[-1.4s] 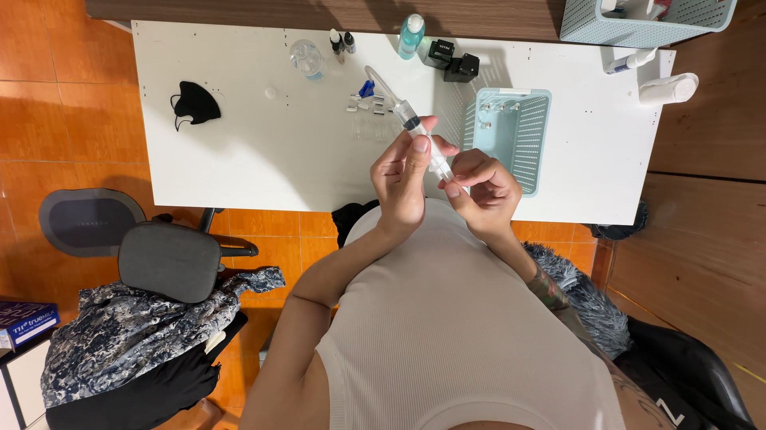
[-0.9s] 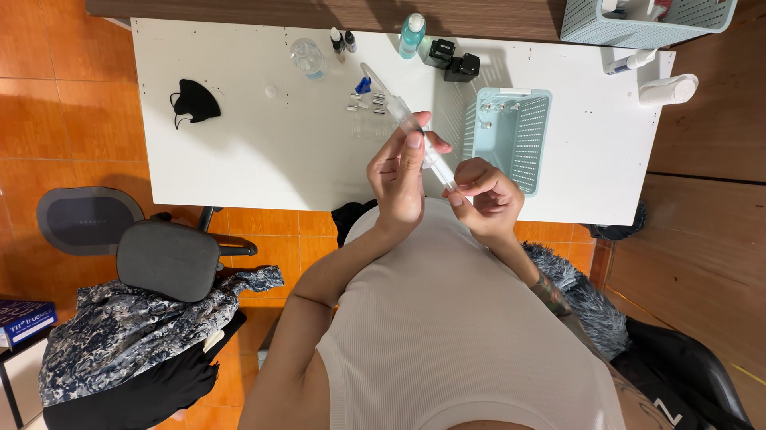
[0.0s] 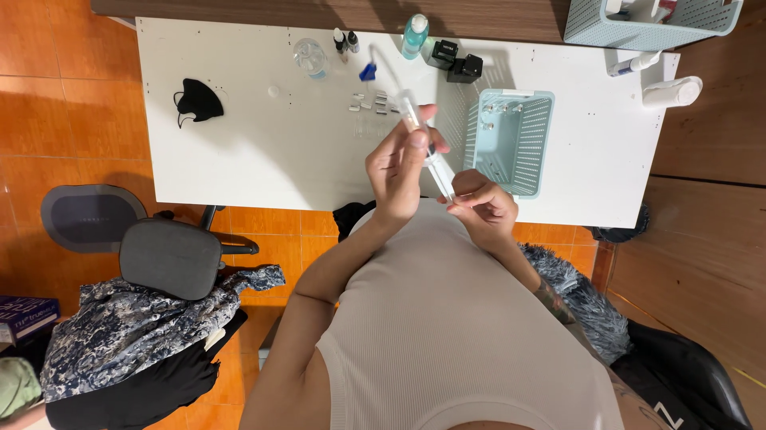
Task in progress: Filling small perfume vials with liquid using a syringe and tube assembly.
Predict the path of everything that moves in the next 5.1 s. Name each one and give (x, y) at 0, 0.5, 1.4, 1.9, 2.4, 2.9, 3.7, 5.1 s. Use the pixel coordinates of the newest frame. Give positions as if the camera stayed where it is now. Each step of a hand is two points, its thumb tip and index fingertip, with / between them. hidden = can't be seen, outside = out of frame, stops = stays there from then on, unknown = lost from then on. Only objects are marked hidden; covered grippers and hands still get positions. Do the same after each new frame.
clear syringe with tube and blue tip: (418, 123) (451, 142) (454, 145) (453, 144) (450, 142) (448, 140) (445, 138) (429, 134)
left hand: (420, 137)/(427, 108) (454, 163)/(470, 137) (457, 168)/(475, 145) (453, 166)/(473, 148) (453, 165)/(473, 153) (446, 161)/(467, 143) (435, 150)/(446, 121) (422, 145)/(429, 118)
right hand: (447, 206)/(456, 204) (445, 208)/(455, 210) (454, 204)/(461, 206) (452, 200)/(461, 200) (452, 196)/(461, 196) (449, 189)/(466, 193) (499, 157)/(497, 154) (501, 175)/(508, 176)

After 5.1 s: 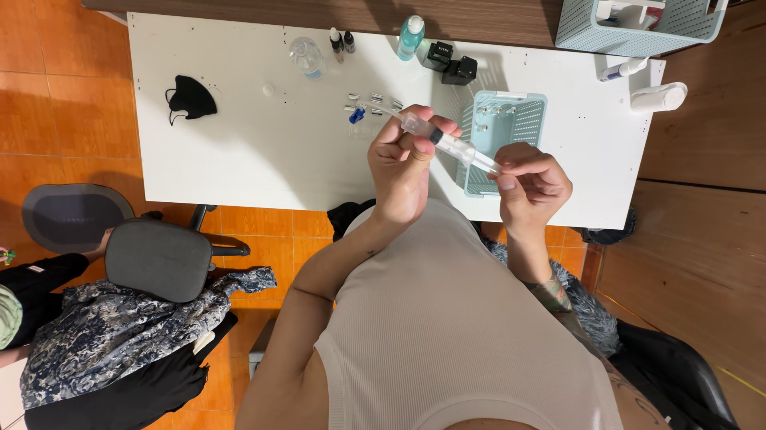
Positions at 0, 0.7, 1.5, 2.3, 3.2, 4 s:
clear syringe with tube and blue tip: (429, 131) (439, 114) (437, 107) (438, 113) (427, 111) (457, 112)
left hand: (422, 142)/(429, 115) (429, 130)/(432, 96) (411, 119)/(420, 83) (408, 104)/(419, 68) (398, 121)/(416, 78) (398, 123)/(408, 120)
right hand: (499, 173)/(505, 173) (520, 155)/(529, 160) (527, 153)/(538, 153) (553, 179)/(474, 98) (580, 138)/(467, 95) (627, 94)/(497, 89)

